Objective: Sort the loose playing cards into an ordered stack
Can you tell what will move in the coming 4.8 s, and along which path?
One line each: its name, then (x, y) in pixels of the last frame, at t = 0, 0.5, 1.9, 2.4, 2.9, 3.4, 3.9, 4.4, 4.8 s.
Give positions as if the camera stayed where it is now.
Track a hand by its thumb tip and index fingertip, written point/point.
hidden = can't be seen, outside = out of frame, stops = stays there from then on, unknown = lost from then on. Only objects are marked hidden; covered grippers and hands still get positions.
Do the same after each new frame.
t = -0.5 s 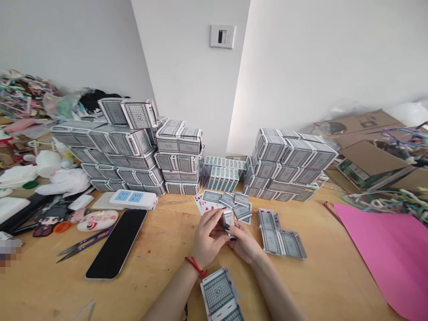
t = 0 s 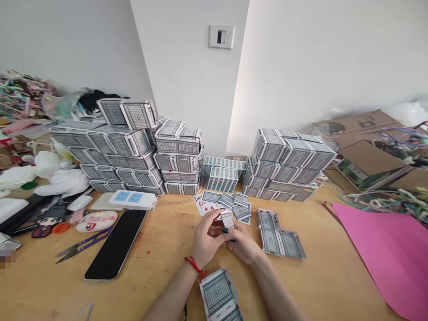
folded gray-backed playing cards: (227, 221) (228, 222) (229, 221) (228, 221) (226, 219) (225, 221) (221, 217) stops
left hand: (228, 232)/(224, 211) (213, 215)/(222, 215) (230, 236)/(232, 219) (228, 235)/(229, 215) (221, 232)/(223, 211) (221, 231)/(223, 211) (217, 225)/(217, 207) (216, 223)/(215, 206) (217, 226)/(221, 207)
right hand: (225, 231)/(216, 223) (221, 230)/(227, 210) (232, 225)/(231, 207) (234, 221)/(230, 206) (232, 217)/(227, 208) (231, 218)/(225, 211) (229, 219)/(224, 221) (225, 224)/(223, 215) (227, 224)/(226, 216)

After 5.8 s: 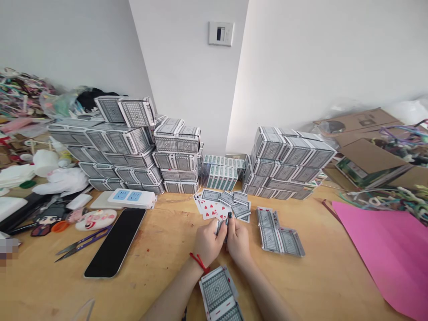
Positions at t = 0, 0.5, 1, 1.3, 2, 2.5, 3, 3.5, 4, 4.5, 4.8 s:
folded gray-backed playing cards: (223, 228) (224, 230) (225, 230) (226, 228) (232, 221) (222, 210) (221, 200) (219, 210) hidden hidden hidden
left hand: (224, 225)/(222, 235) (220, 221)/(219, 237) (220, 223)/(220, 235) (221, 223)/(219, 238) (225, 225)/(224, 241) (212, 215)/(213, 227) (206, 213)/(206, 207) (213, 219)/(211, 207) (203, 212)/(205, 213) (191, 206)/(198, 213) (193, 206)/(196, 205)
right hand: (231, 218)/(227, 235) (228, 218)/(225, 238) (231, 218)/(227, 232) (237, 217)/(231, 227) (242, 214)/(237, 222) (237, 214)/(233, 208) (232, 217)/(230, 213) (231, 220)/(230, 211) (229, 221)/(228, 214) (221, 224)/(223, 214) (226, 220)/(223, 218)

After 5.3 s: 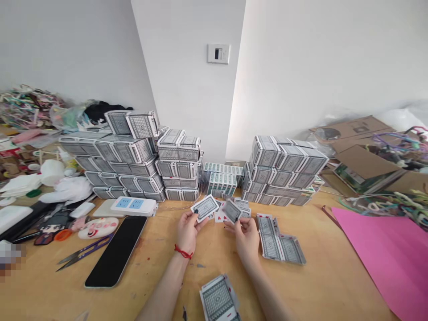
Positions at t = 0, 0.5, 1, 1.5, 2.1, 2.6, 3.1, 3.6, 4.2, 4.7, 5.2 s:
seven of hearts playing card: (231, 210) (226, 217) (226, 219) (223, 222) (221, 219) (221, 225) (223, 220) (225, 222) stops
red hearts playing card: (205, 208) (217, 215) (223, 216) (221, 222) (220, 227) (214, 222) (212, 215) stops
left hand: (198, 213)/(195, 214) (211, 220)/(206, 211) (219, 226)/(215, 214) (213, 223)/(212, 223) (211, 228)/(217, 220) (215, 224)/(212, 213) (216, 221)/(213, 219) (218, 227)/(219, 230) (218, 226)/(219, 230) (215, 225)/(216, 225) (213, 223)/(215, 226)
right hand: (237, 219)/(240, 222) (231, 224)/(236, 212) (231, 222)/(230, 225) (231, 222)/(229, 227) (234, 222)/(235, 219) (232, 221)/(231, 225) (233, 222)/(230, 226) (233, 222)/(233, 224) (231, 223)/(230, 218) (230, 224)/(229, 224) (229, 225)/(228, 225)

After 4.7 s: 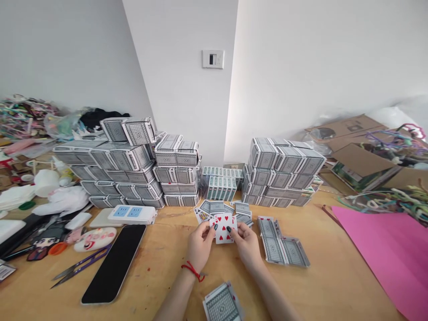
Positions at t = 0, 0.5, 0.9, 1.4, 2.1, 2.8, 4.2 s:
seven of hearts playing card: (225, 228) (223, 228) (224, 230) (226, 229) (225, 231) (225, 232) (220, 236)
red hearts playing card: (213, 224) (212, 224) (213, 225) (215, 228) (216, 230) (236, 228) (231, 234)
left hand: (216, 231)/(217, 231) (214, 229)/(216, 231) (217, 230)/(217, 230) (215, 229)/(218, 222) (218, 230)/(224, 228) (220, 230)/(223, 227) (211, 226)/(209, 236)
right hand: (231, 229)/(230, 228) (230, 230)/(230, 229) (231, 229)/(227, 229) (233, 228)/(230, 229) (231, 230)/(233, 237) (230, 231)/(231, 236) (227, 238)/(222, 238)

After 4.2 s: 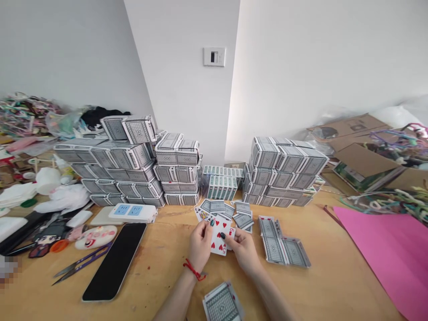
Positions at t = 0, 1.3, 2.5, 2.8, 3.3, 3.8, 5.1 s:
seven of hearts playing card: (220, 235) (224, 230) (226, 230) (224, 234) (223, 233) (223, 233) (228, 230)
red hearts playing card: (231, 234) (235, 230) (237, 227) (235, 228) (233, 226) (234, 227) hidden
left hand: (212, 225)/(210, 236) (215, 227)/(215, 236) (220, 233)/(222, 232) (217, 229)/(218, 233) (216, 231)/(215, 236) (216, 230)/(217, 232) (218, 237)/(223, 234)
right hand: (227, 238)/(223, 237) (231, 231)/(225, 228) (232, 228)/(230, 231) (229, 231)/(228, 235) (234, 227)/(228, 224) stops

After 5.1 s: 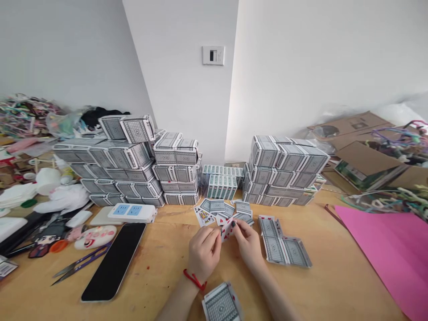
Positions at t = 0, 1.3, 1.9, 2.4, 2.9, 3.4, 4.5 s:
seven of hearts playing card: (227, 229) (226, 227) (223, 227) (223, 225) (223, 226) (214, 225) (213, 232)
left hand: (218, 236)/(222, 234) (217, 236)/(222, 234) (215, 234)/(220, 229) (216, 233)/(220, 228) (216, 235)/(221, 229) (206, 223)/(208, 222) (223, 235)/(217, 223)
right hand: (235, 226)/(230, 223) (231, 230)/(231, 236) (230, 232)/(227, 229) (230, 233)/(226, 227) (231, 232)/(229, 226) (230, 233)/(224, 232) (219, 241)/(221, 245)

